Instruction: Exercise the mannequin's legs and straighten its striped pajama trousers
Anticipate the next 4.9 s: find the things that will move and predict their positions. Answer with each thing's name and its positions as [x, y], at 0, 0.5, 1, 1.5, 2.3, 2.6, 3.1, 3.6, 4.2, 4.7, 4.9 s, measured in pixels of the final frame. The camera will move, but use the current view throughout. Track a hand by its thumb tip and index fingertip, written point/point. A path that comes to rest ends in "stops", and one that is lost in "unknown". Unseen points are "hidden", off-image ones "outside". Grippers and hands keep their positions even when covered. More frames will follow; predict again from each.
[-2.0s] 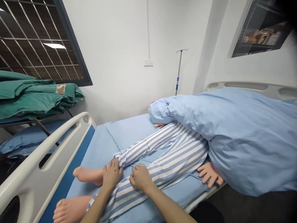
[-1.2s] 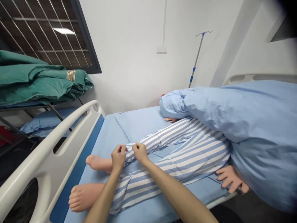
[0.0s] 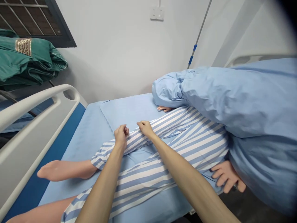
left hand: [126, 124]/[125, 128] [147, 121]/[146, 125] [154, 114]/[156, 120] [158, 119]/[156, 123] [101, 136]/[101, 143] [108, 132]/[107, 139] [127, 127]/[126, 133] [141, 122]/[140, 127] [157, 115]/[157, 120] [147, 123]/[147, 129] [134, 133]/[135, 138]
right hand: [136, 122]/[140, 127] [147, 116]/[151, 120] [160, 108]/[164, 113] [164, 111]/[164, 113] [104, 132]/[108, 140] [115, 123]/[119, 132] [131, 121]/[135, 127] [143, 114]/[146, 119] [158, 108]/[162, 113] [161, 110]/[162, 114] [158, 116]/[159, 120]

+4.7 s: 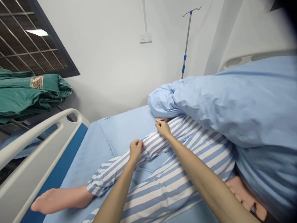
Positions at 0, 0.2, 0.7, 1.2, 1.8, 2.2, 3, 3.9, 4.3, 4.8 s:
left hand: [143, 141]/[143, 146] [129, 153]/[131, 159] [97, 182]/[97, 190] [99, 166]/[99, 175] [115, 154]/[113, 163] [130, 143]/[128, 149] [157, 133]/[155, 138] [93, 221]/outside [82, 214]/outside [97, 208]/outside
right hand: [156, 124]/[159, 128] [153, 131]/[155, 135] [115, 163]/[119, 169] [102, 158]/[109, 164] [126, 141]/[130, 148] [135, 136]/[140, 142] [157, 123]/[159, 129] [88, 217]/outside [93, 208]/[99, 220] [107, 197]/[115, 209]

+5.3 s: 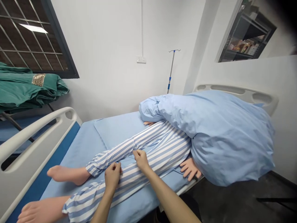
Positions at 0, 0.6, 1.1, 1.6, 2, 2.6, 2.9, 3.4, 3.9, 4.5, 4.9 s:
left hand: [121, 162]/[120, 171] [139, 153]/[139, 159] [158, 151]/[156, 157] [159, 156]/[160, 159] [101, 178]/[99, 185] [89, 179]/[87, 189] [102, 174]/[98, 186] [123, 163]/[120, 172] [144, 154]/[146, 163] [157, 147]/[160, 156] [123, 153]/[123, 163]
right hand: [133, 151]/[137, 159] [151, 147]/[153, 154] [162, 143]/[166, 149] [168, 141]/[172, 148] [163, 143]/[168, 149] [92, 176]/[99, 182] [107, 164]/[113, 172] [131, 153]/[134, 161] [151, 144]/[154, 151] [165, 141]/[170, 146] [163, 143]/[168, 148]

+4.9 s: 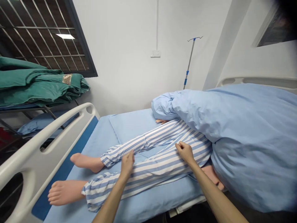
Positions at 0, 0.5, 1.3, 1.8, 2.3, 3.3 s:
left hand: [133, 150]/[133, 161] [107, 168]/[104, 177] [115, 164]/[111, 172] [138, 154]/[135, 162] [153, 151]/[150, 160] [153, 159]/[151, 168]
right hand: [177, 145]/[182, 150] [131, 173]/[136, 179] [125, 156]/[128, 165] [147, 146]/[148, 156] [162, 147]/[166, 155] [177, 143]/[182, 150]

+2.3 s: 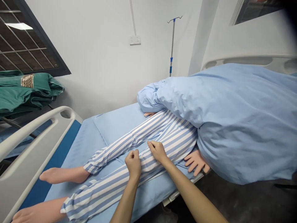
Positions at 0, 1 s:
left hand: [138, 149]/[135, 159] [138, 158]/[137, 168]
right hand: [147, 143]/[152, 151] [163, 136]/[169, 142]

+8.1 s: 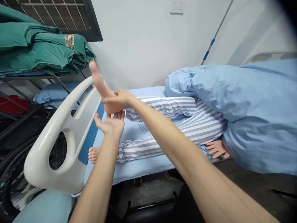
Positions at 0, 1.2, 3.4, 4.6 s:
mannequin leg in striped pajamas: [153, 107] [159, 102] [147, 120] [149, 121]
left hand: [97, 112]/[110, 106] [97, 108]/[111, 100] [119, 132]/[119, 131] [114, 163]/[111, 162]
right hand: [103, 101]/[113, 100] [106, 101]/[114, 100] [124, 138]/[124, 133] [112, 164]/[114, 149]

